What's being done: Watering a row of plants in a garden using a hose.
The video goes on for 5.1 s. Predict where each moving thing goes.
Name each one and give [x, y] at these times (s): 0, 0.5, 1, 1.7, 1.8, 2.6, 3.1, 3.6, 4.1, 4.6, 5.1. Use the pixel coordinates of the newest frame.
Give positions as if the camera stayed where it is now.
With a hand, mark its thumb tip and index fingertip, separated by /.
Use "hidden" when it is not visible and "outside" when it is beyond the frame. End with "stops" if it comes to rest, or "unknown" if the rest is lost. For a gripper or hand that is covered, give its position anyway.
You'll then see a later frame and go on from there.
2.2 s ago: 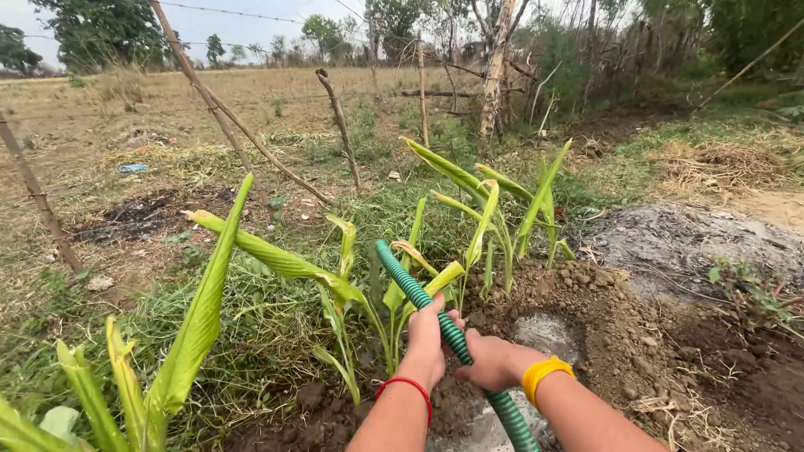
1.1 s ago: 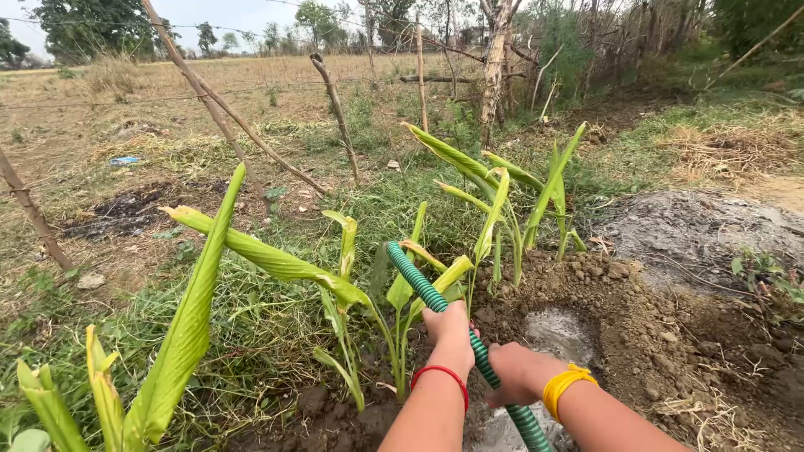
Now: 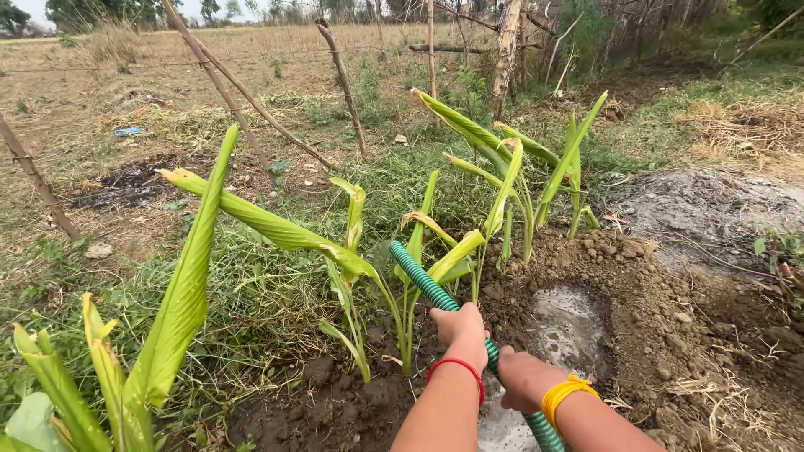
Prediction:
green ribbed garden hose: [489, 352] [488, 355] [497, 322] [529, 323] [533, 326] [531, 322] [524, 322] [526, 321] [528, 307] stops
left hand: [470, 311]/[453, 310] [468, 308]/[457, 313] [446, 268]/[466, 292] [465, 256]/[474, 264] [465, 265]/[474, 271] [504, 286]/[506, 288] [484, 279]/[494, 283] [483, 269]/[500, 274] [502, 272]/[520, 280] stops
right hand: [504, 407]/[513, 366] [500, 404]/[504, 370] [480, 283]/[498, 310] [510, 289]/[511, 320] [515, 292]/[513, 320] [527, 306]/[530, 336] [517, 306]/[523, 337] [503, 278]/[513, 322] [519, 285]/[533, 308] [518, 288]/[533, 312] [517, 292]/[532, 320]

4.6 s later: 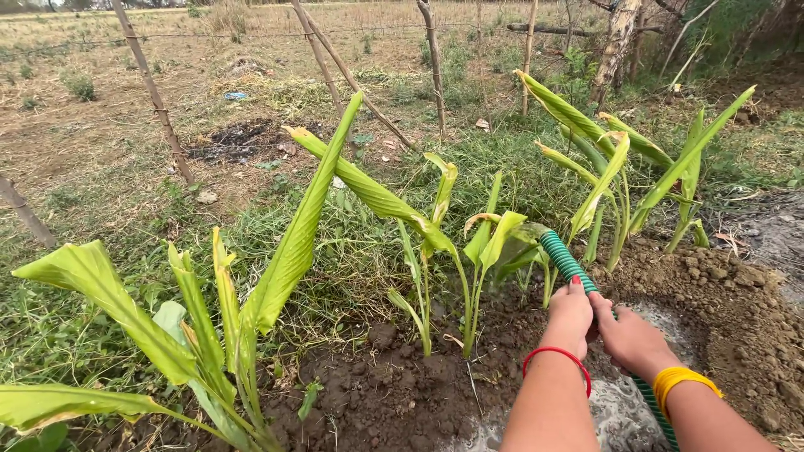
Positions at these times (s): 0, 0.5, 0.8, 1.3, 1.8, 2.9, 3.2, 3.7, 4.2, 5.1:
green ribbed garden hose: [601, 311] [601, 314] [601, 317] [601, 316] [599, 318] [599, 317] [598, 319] [598, 319] [592, 317] [619, 300]
left hand: [574, 277]/[592, 290] [571, 278]/[591, 291] [569, 280]/[587, 290] [568, 280]/[586, 289] [566, 281]/[582, 290] [565, 279]/[582, 290] [563, 281]/[580, 289] [562, 279]/[579, 288] [556, 280]/[574, 290] [591, 269]/[610, 281]
right hand: [594, 296]/[606, 324] [592, 299]/[603, 332] [590, 305]/[602, 334] [588, 306]/[600, 335] [585, 307]/[599, 335] [584, 310]/[597, 334] [584, 311]/[598, 337] [583, 309]/[598, 337] [580, 308]/[599, 325] [613, 297]/[635, 307]

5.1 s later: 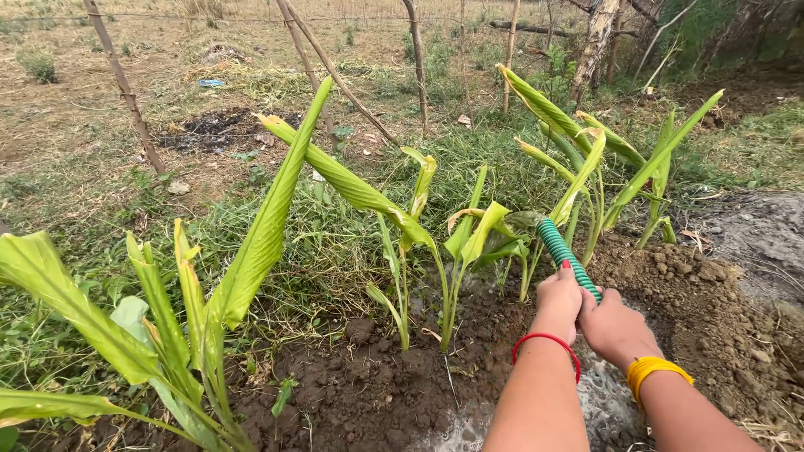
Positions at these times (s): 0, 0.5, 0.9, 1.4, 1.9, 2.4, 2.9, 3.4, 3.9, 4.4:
green ribbed garden hose: [592, 294] [622, 308] [608, 307] [605, 309] [604, 308] [595, 307] [595, 307] [535, 310] [454, 302] [456, 303]
left hand: [566, 264]/[584, 275] [614, 285]/[612, 292] [598, 283]/[595, 291] [595, 286]/[593, 293] [594, 283]/[593, 292] [586, 284]/[586, 294] [585, 280]/[582, 289] [511, 246]/[516, 256] [409, 241]/[426, 257] [393, 232]/[425, 253]
right hand: [587, 291]/[607, 301] [616, 304]/[632, 320] [600, 306]/[617, 315] [597, 307]/[614, 320] [597, 307]/[614, 315] [590, 307]/[606, 315] [588, 308]/[607, 316] [529, 286]/[528, 330] [451, 316]/[466, 351] [452, 313]/[468, 349]

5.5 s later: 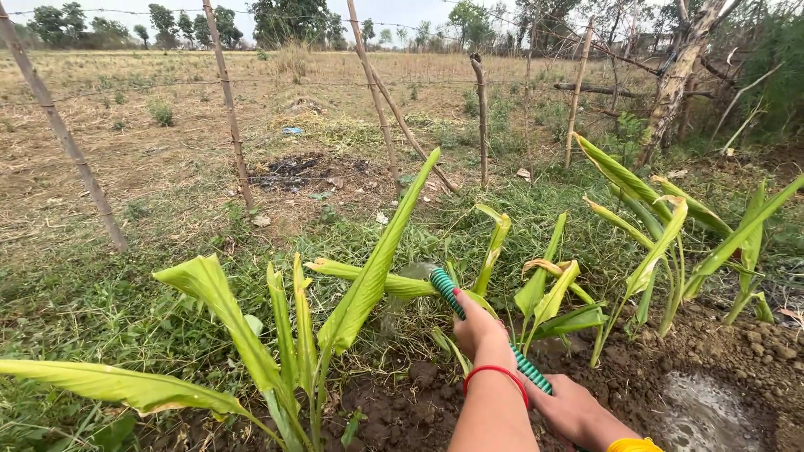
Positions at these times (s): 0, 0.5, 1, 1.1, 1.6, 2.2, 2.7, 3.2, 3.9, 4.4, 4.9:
green ribbed garden hose: [520, 362] [522, 369] [518, 367] [521, 369] [545, 347] [528, 348] [523, 353] [513, 358] [510, 363] [586, 403] [604, 404]
left hand: [454, 289]/[484, 306] [451, 293]/[479, 311] [433, 283]/[458, 295] [444, 280]/[460, 297] [503, 275]/[504, 284] [498, 296]/[503, 308] [493, 303]/[503, 318] [484, 311]/[494, 328] [475, 312]/[488, 330] [524, 309]/[518, 323] [553, 312]/[539, 321]
right hand: [519, 377]/[536, 407] [515, 379]/[538, 413] [515, 382]/[541, 420] [515, 380]/[540, 415] [535, 336]/[540, 355] [527, 350]/[537, 357] [524, 359]/[539, 373] [516, 366]/[533, 376] [511, 370]/[529, 382] [553, 364]/[562, 388] [566, 357]/[575, 384]

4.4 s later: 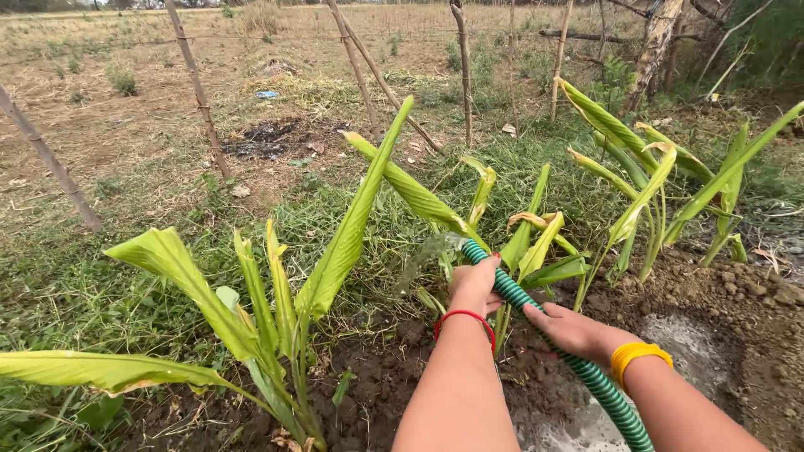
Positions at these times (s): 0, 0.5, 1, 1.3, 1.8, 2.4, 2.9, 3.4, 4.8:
green ribbed garden hose: [555, 342] [572, 341] [553, 333] [544, 329] [580, 339] [722, 377] outside outside outside
left hand: [497, 258]/[492, 272] [524, 259]/[511, 269] [514, 266]/[502, 276] [501, 268]/[491, 279] [518, 249]/[507, 261] [667, 240]/[647, 251] outside/[774, 126] outside outside
right hand: [525, 308]/[534, 330] [537, 301]/[546, 325] [530, 309]/[542, 331] [524, 317]/[539, 334] [588, 374]/[608, 392] outside outside outside unknown

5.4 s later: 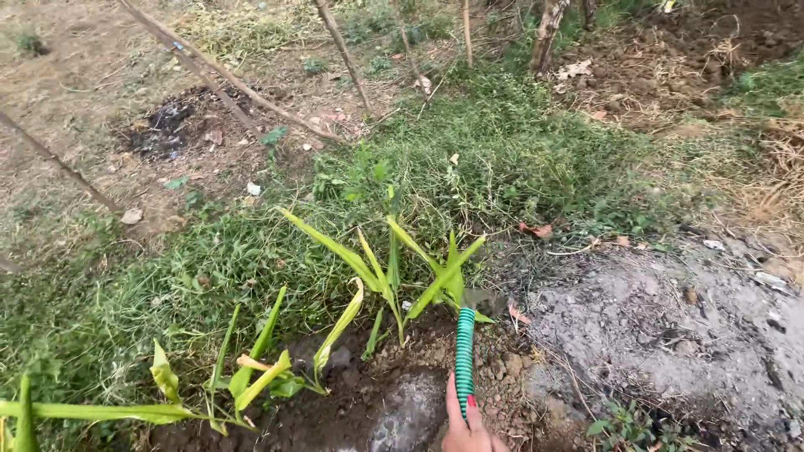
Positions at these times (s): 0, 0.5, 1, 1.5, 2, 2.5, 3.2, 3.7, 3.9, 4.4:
green ribbed garden hose: [464, 383] [434, 394] [420, 406] [390, 439] outside outside outside outside outside outside
left hand: [470, 407]/[450, 380] [439, 419]/[418, 386] [419, 410]/[411, 394] [379, 417]/[387, 416] outside/[403, 441] [409, 447]/outside [385, 450]/outside outside outside outside

